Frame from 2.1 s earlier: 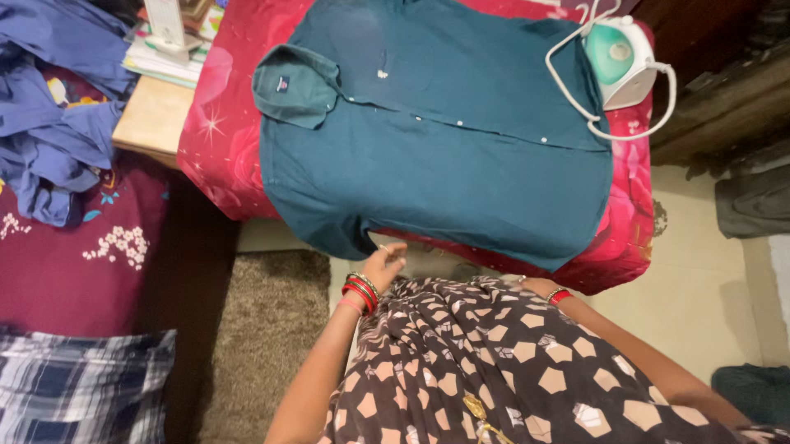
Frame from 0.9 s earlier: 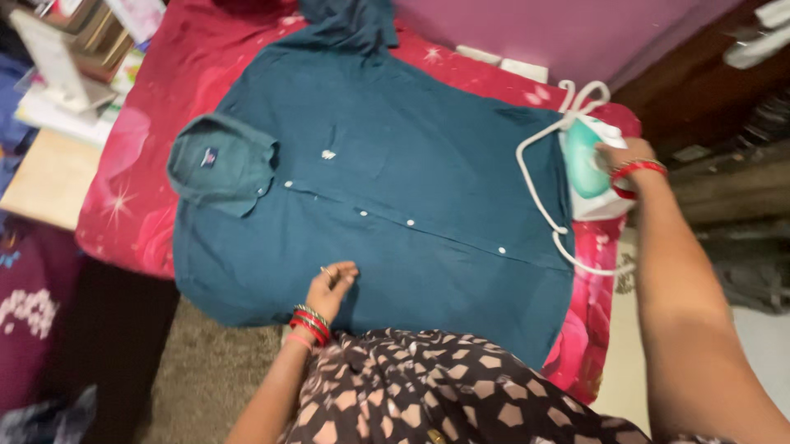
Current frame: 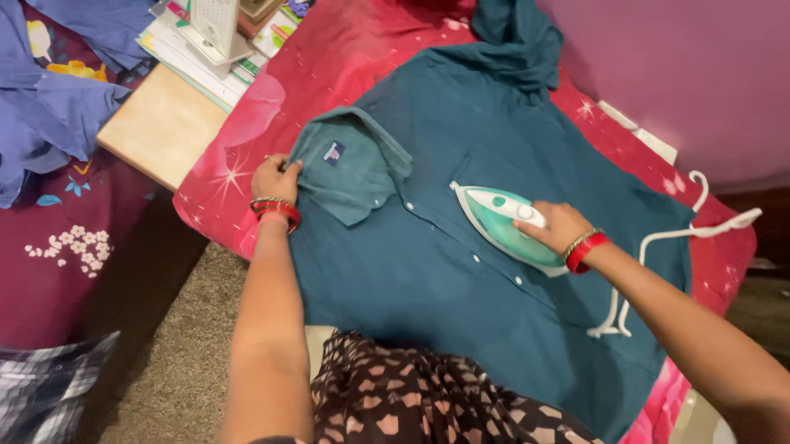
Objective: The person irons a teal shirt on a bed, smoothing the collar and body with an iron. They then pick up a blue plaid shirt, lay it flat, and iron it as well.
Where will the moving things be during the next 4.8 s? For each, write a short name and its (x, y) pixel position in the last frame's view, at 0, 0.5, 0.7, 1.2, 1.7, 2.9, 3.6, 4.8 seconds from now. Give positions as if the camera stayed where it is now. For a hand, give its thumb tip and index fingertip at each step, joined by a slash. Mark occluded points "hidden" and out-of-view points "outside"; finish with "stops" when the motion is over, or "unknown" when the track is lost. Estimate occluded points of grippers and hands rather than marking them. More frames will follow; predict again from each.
white and teal iron: (512, 228) (401, 108) (440, 128) (415, 107) (377, 84) (456, 92) (403, 103) (519, 223)
left hand: (302, 162)/(293, 161) (309, 170)/(303, 171) (311, 168)/(305, 174) (310, 164)/(302, 179) (307, 163)/(301, 179) (306, 165)/(301, 180) (306, 166)/(302, 180) (310, 177)/(303, 192)
right hand: (514, 222)/(530, 216) (398, 98)/(422, 93) (437, 133)/(455, 122) (420, 112)/(436, 96) (378, 83)/(402, 66) (455, 87)/(484, 77) (403, 108)/(433, 95) (522, 232)/(544, 221)

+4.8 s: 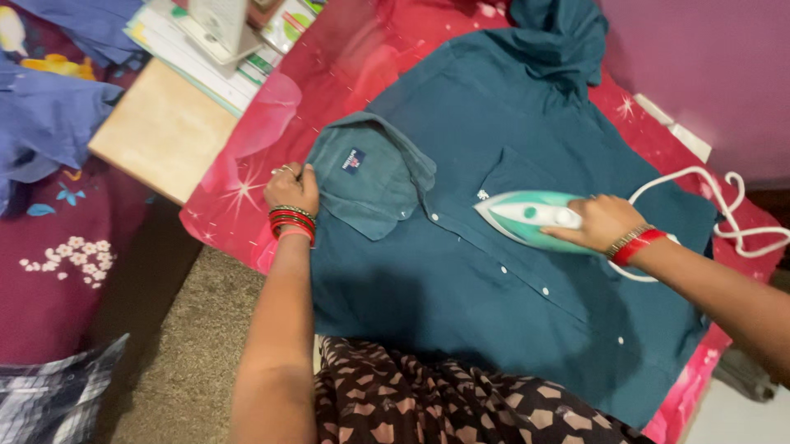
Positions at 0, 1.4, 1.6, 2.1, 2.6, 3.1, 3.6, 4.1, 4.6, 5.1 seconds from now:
white and teal iron: (538, 221) (536, 255) (576, 278) (518, 171) (523, 188) (536, 255) (467, 150) (532, 251) (445, 66) (580, 226)
left hand: (308, 166)/(301, 183) (427, 219)/(424, 199) (479, 224)/(467, 208) (476, 245)/(463, 208) (474, 279)/(446, 229) (468, 272)/(449, 229) (468, 263)/(450, 221) (472, 268)/(448, 225) (477, 255)/(463, 217) (476, 256)/(463, 219)
right hand: (541, 230)/(564, 215) (535, 260)/(563, 251) (575, 278)/(605, 273) (516, 170)/(538, 163) (524, 187)/(554, 176) (539, 261)/(562, 247) (464, 149)/(495, 136) (536, 263)/(565, 246) (436, 65)/(468, 32) (583, 231)/(615, 217)

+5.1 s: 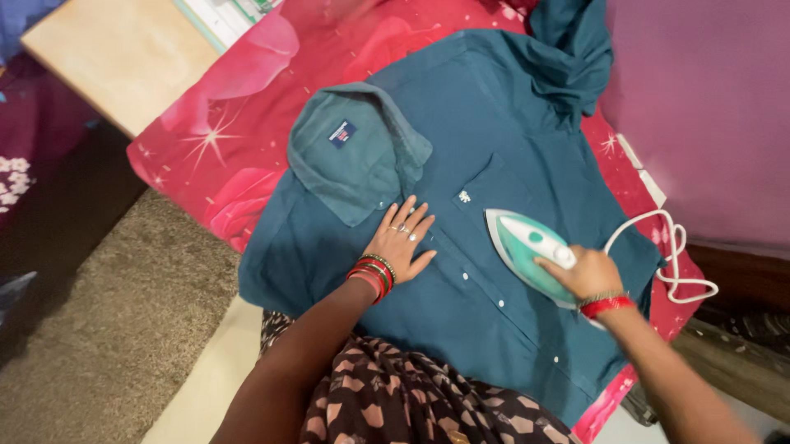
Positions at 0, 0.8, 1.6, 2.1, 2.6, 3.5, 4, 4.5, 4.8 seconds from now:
white and teal iron: (533, 254) (521, 231) (495, 184) (473, 194) (503, 217) (488, 184) (554, 255) (512, 246) (534, 284)
left hand: (433, 253)/(430, 215) (430, 257)/(426, 220) (434, 260)/(427, 216) (433, 256)/(417, 206) (424, 266)/(404, 215) (420, 262)/(401, 212) (418, 267)/(400, 215) (410, 256)/(396, 211) (469, 253)/(482, 219)
right hand: (535, 258)/(565, 254) (524, 227)/(546, 218) (492, 186)/(523, 179) (472, 200)/(502, 194) (502, 217)/(529, 213) (483, 182)/(509, 174) (551, 251)/(581, 250) (516, 251)/(539, 246) (537, 284)/(564, 284)

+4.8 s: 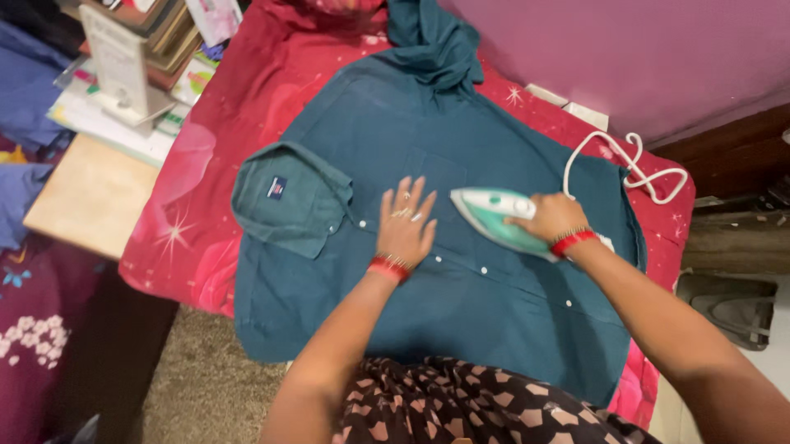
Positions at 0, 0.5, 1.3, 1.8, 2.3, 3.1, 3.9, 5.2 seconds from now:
white and teal iron: (506, 221) (509, 133) (516, 208) (542, 314) (437, 247) (547, 294) (588, 303) (622, 237)
left hand: (431, 222)/(426, 189) (446, 207)/(435, 166) (433, 212)/(426, 175) (387, 215)/(376, 176) (372, 188)/(369, 165) (471, 214)/(467, 176) (479, 216)/(476, 181) (485, 220)/(483, 185)
right hand: (505, 219)/(532, 208) (506, 129)/(536, 127) (514, 208)/(543, 204) (540, 330)/(564, 324) (438, 264)/(461, 253) (550, 315)/(576, 311) (587, 319)/(610, 317) (621, 236)/(653, 236)

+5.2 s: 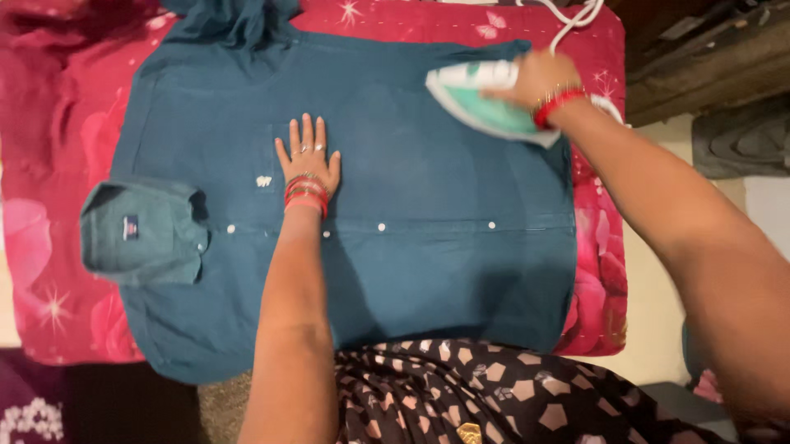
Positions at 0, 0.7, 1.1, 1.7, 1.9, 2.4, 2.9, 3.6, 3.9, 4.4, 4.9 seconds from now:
white and teal iron: (489, 100) (543, 170) (532, 49) (581, 186) (569, 108) (586, 147) (577, 83) (552, 154) (522, 91) (549, 177) (444, 60)
left hand: (340, 153)/(319, 117) (450, 234)/(429, 197) (455, 240)/(435, 200) (455, 238)/(435, 199) (455, 238)/(439, 198) (457, 237)/(439, 198) (460, 240)/(443, 201) (454, 232)/(435, 194) (453, 227)/(429, 192) (453, 226)/(422, 195) (441, 219)/(408, 189)
right hand: (483, 100)/(521, 82) (545, 174)/(577, 152) (520, 28)/(558, 11) (577, 182)/(608, 167) (564, 99)/(596, 83) (589, 145)/(611, 129) (571, 74)/(603, 55) (546, 150)/(573, 131) (513, 82)/(543, 63) (555, 184)/(571, 158) (436, 58)/(461, 27)

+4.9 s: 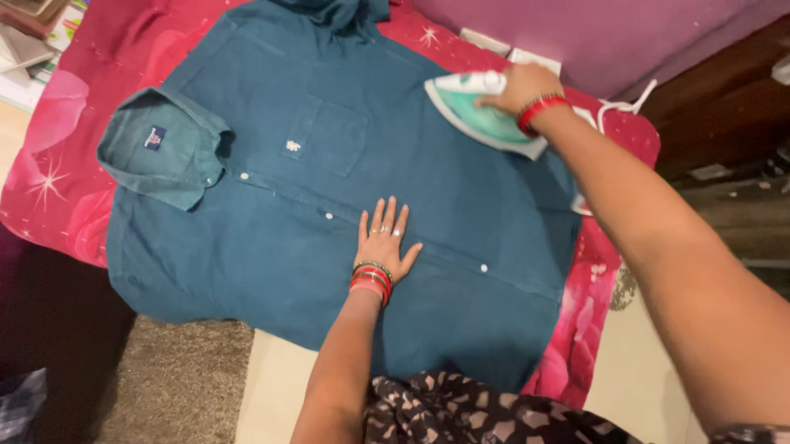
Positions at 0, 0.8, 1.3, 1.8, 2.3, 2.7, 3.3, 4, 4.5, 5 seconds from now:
white and teal iron: (483, 111) (465, 189) (441, 90) (441, 90) (441, 90) (441, 90) (441, 90) (441, 90) (417, 96) (425, 190)
left hand: (419, 244)/(403, 204) (427, 237)/(402, 190) (420, 235)/(403, 194) (407, 227)/(402, 194) (402, 228)/(392, 199) (403, 233)/(390, 206) (403, 235)/(393, 206) (403, 235)/(399, 202) (407, 238)/(398, 203) (296, 192)/(266, 165)
right hand: (477, 106)/(509, 92) (467, 195)/(495, 177) (476, 48)/(491, 30) outside outside outside outside outside (405, 81)/(428, 68) (422, 189)/(447, 176)

